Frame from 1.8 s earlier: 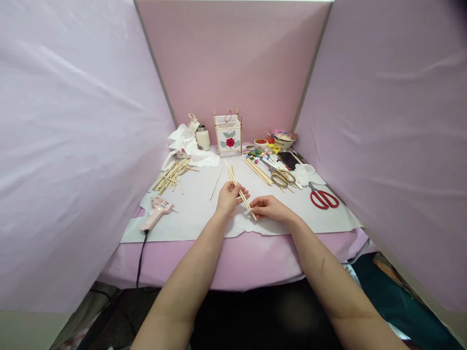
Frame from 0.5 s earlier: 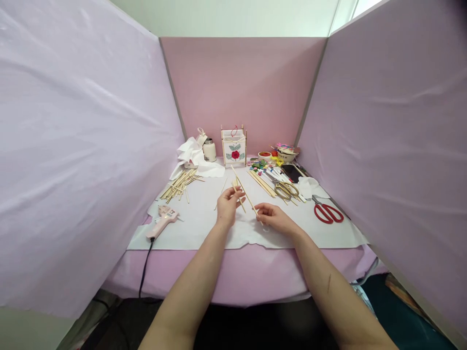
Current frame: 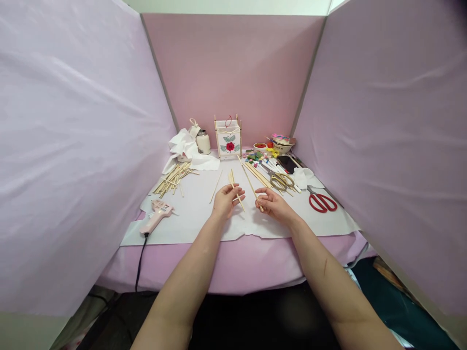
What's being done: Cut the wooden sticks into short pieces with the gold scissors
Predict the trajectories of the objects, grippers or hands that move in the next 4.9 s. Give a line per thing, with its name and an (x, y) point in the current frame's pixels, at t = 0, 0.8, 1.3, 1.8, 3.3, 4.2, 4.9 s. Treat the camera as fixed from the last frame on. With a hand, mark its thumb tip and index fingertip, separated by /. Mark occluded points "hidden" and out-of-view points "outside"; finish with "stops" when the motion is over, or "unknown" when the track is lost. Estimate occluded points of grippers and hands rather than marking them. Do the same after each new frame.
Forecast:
short wooden stick: (238, 197) (247, 197) (250, 199) (251, 204) (252, 204) (251, 200) hidden
left hand: (240, 187)/(239, 186) (252, 195)/(252, 190) (255, 198)/(256, 194) (255, 200)/(258, 198) (256, 202)/(259, 204) (254, 200)/(257, 203) (249, 198)/(251, 197)
right hand: (259, 201)/(257, 193) (254, 207)/(254, 203) (253, 209)/(252, 209) (259, 197)/(257, 194) (256, 194)/(256, 198) (256, 191)/(254, 192) (275, 179)/(278, 176)

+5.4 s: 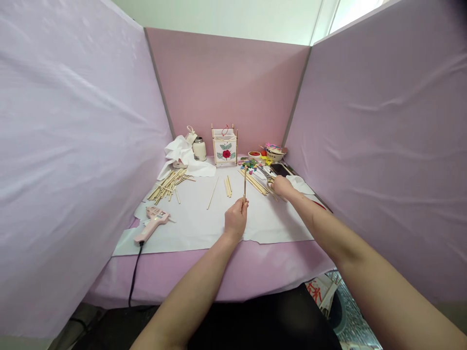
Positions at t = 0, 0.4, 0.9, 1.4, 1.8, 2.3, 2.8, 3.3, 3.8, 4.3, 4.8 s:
gold-handled scissors: (270, 181) (288, 213) (276, 214) (274, 212) (274, 210) (274, 209) (273, 211) (273, 211) (273, 211) (274, 213) (282, 222)
long wooden stick: (244, 195) (246, 196) (246, 198) (247, 197) (248, 197) (248, 197) (248, 196) (248, 197) (249, 197) (250, 195) (258, 198)
left hand: (246, 204)/(248, 202) (247, 205)/(249, 202) (247, 205)/(249, 206) (247, 205)/(250, 206) (248, 205)/(250, 204) (249, 205)/(251, 205) (248, 204)/(250, 203) (249, 204)/(251, 204) (249, 205)/(251, 205) (246, 201)/(248, 205) (253, 206)/(254, 211)
right hand: (271, 185)/(275, 183) (282, 223)/(291, 218) (275, 229)/(283, 213) (272, 227)/(281, 211) (271, 225)/(282, 210) (271, 225)/(282, 211) (276, 219)/(280, 213) (277, 220)/(281, 214) (276, 220)/(281, 214) (275, 222)/(279, 220) (282, 230)/(287, 232)

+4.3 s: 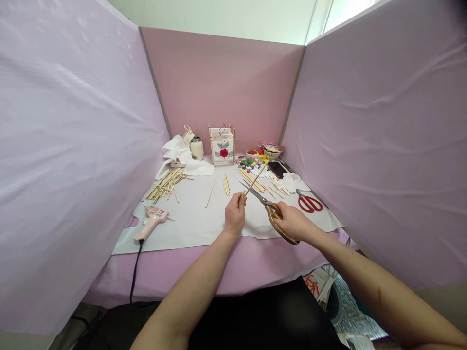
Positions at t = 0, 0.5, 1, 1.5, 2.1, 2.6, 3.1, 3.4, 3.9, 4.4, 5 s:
gold-handled scissors: (271, 209) (279, 217) (282, 219) (274, 225) (276, 224) (281, 228) (274, 224) (279, 230) stops
long wooden stick: (248, 192) (255, 195) (258, 199) (253, 202) (254, 200) (255, 205) (252, 200) (255, 204) (258, 206) (261, 209) (261, 211)
left hand: (244, 198)/(246, 202) (251, 202)/(252, 207) (253, 203)/(255, 211) (253, 204)/(253, 213) (253, 203)/(251, 211) (254, 210)/(253, 217) (250, 205)/(250, 210) (253, 207)/(254, 215) (257, 205)/(258, 212) (260, 212)/(257, 221) (263, 213)/(263, 221)
right hand: (273, 218)/(276, 215) (279, 225)/(284, 226) (283, 231)/(288, 232) (275, 234)/(281, 236) (274, 235)/(281, 238) (280, 239)/(288, 240) (272, 236)/(279, 240) (278, 240)/(284, 245) (283, 241)/(290, 244) (277, 239)/(284, 244) (281, 243)/(288, 244)

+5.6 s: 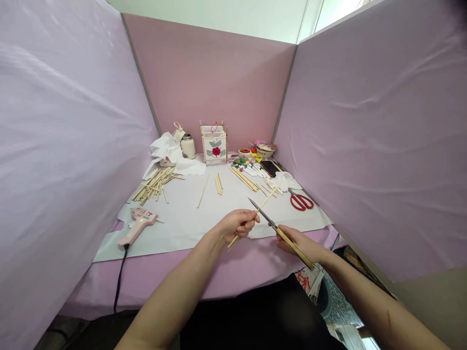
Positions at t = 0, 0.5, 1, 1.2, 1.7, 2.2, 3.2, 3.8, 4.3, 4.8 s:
long wooden stick: (255, 213) (252, 207) (254, 214) (252, 206) (254, 214) (249, 207) (249, 210) (248, 206) stops
short wooden stick: (239, 232) (239, 234) (239, 235) (249, 210) (237, 234) (236, 233) (233, 231) (236, 227) (241, 209) (238, 212)
left hand: (256, 213)/(258, 223) (251, 209)/(251, 218) (255, 214)/(256, 224) (253, 211)/(251, 219) (254, 216)/(253, 225) (248, 209)/(246, 219) (250, 213)/(250, 220) (249, 208)/(249, 216) stops
right hand: (277, 244)/(283, 243) (271, 240)/(275, 242) (277, 244)/(283, 244) (271, 240)/(278, 242) (278, 244)/(285, 245) (268, 239)/(277, 244) (276, 243)/(285, 246) stops

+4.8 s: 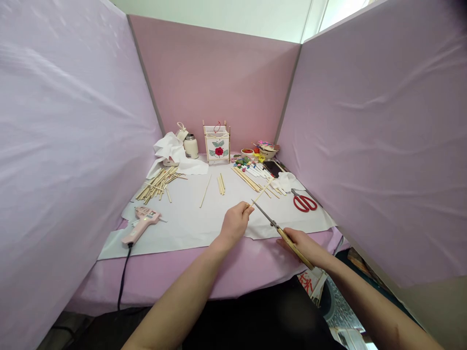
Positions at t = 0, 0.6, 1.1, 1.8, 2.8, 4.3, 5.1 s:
long wooden stick: (250, 206) (251, 206) (250, 206) (255, 215) (257, 213) (252, 211) (252, 211)
short wooden stick: (241, 213) (238, 217) (235, 225) (238, 231) (242, 230) (238, 228) (235, 229)
left hand: (251, 207)/(250, 216) (252, 206)/(253, 213) (250, 208)/(250, 216) (258, 215)/(256, 225) (257, 212)/(258, 223) (252, 209)/(256, 215) (252, 211)/(259, 217)

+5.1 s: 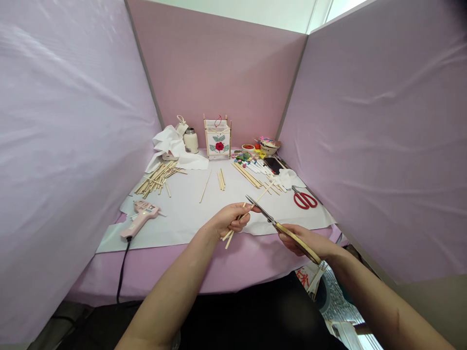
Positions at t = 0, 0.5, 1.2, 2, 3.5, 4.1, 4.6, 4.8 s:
gold-handled scissors: (277, 226) (275, 224) (280, 229) (279, 228) (264, 175) (269, 178) stops
long wooden stick: (252, 207) (251, 204) (256, 208) (253, 203) (236, 197) (238, 205) (240, 207) (241, 207)
short wooden stick: (234, 226) (236, 226) (239, 226) hidden hidden (221, 209) stops
left hand: (253, 207)/(259, 214) (253, 208)/(251, 214) (255, 210)/(256, 219) (253, 203)/(254, 210) (236, 200)/(238, 206) (234, 206)/(236, 207) (240, 207)/(236, 211) (240, 207)/(236, 210)
right hand: (277, 237)/(286, 240) (276, 238)/(280, 239) (278, 243)/(286, 244) (278, 238)/(284, 242) (266, 176)/(268, 174) (245, 204)/(242, 203) (244, 207)/(245, 210) (245, 207)/(246, 210)

